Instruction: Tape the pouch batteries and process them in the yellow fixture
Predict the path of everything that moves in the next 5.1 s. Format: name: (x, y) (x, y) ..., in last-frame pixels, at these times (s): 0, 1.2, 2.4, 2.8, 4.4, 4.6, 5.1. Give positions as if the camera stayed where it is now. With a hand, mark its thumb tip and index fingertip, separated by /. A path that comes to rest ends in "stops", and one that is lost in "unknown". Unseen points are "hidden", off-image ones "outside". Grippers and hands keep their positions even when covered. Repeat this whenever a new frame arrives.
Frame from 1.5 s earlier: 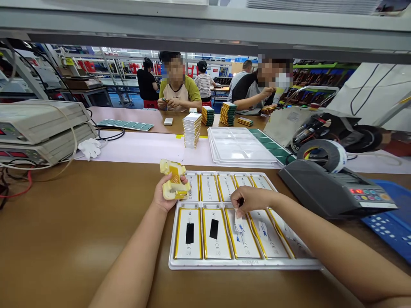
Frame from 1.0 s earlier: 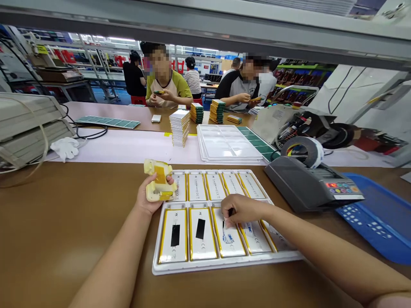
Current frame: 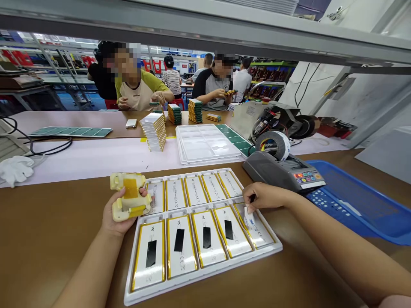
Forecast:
yellow fixture: (130, 196) (126, 200) (138, 205) (134, 213) (138, 217) (133, 218) (121, 215)
pouch battery with black tape: (256, 229) (256, 229) (249, 207) (136, 199) (129, 212) (124, 213) hidden
plain silver pouch battery: (230, 183) (230, 183) (230, 183) (230, 183) (228, 183) (166, 186) (110, 211)
white and blue tape backing papers: (249, 218) (356, 211) stops
thin black pick tool: (252, 198) hidden hidden hidden hidden hidden (162, 199)
left hand: (128, 191)/(139, 183) (125, 195)/(132, 188) (124, 193)/(144, 189) (117, 197)/(141, 189) (111, 196)/(138, 195) (107, 198)/(137, 195) (84, 204)/(124, 191)

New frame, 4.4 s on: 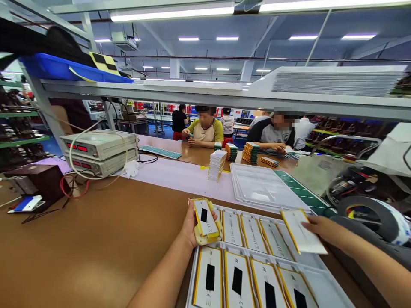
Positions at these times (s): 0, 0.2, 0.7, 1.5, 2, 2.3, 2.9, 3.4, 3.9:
yellow fixture: (207, 224) (205, 223) (197, 217) (184, 210) (178, 201) (168, 204) (170, 207) (225, 226) (225, 221)
plain silver pouch battery: (302, 231) (241, 207) (196, 209) (185, 203) (181, 196) (178, 200) (173, 206) (169, 211) (169, 211)
thin black pick tool: hidden hidden (232, 217) (260, 265) (262, 258) (260, 262) (262, 260) (261, 250) (326, 283)
left hand: (192, 199)/(210, 206) (191, 199)/(210, 205) (177, 197)/(201, 198) (185, 202)/(185, 196) (181, 195)/(180, 192) (177, 208)/(169, 192) (177, 208)/(171, 199) (226, 215)/(232, 219) (224, 212)/(231, 213)
right hand: (296, 222)/(299, 228) (246, 203)/(241, 204) (232, 208)/(232, 215) (262, 250)/(253, 238) (265, 245)/(261, 225) (261, 248)/(255, 228) (266, 244)/(254, 227) (266, 243)/(263, 246) (334, 276)/(334, 281)

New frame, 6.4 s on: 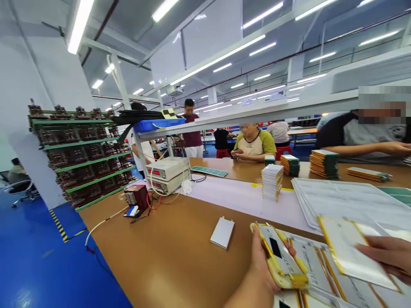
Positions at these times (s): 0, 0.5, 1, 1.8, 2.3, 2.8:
yellow fixture: (280, 258) (278, 251) (279, 244) (278, 247) (278, 246) (274, 243)
left hand: (249, 225)/(280, 239) (254, 219)/(284, 224) (276, 229)/(285, 228) (284, 237)/(291, 235) (284, 234)/(288, 233) (273, 228)/(277, 227)

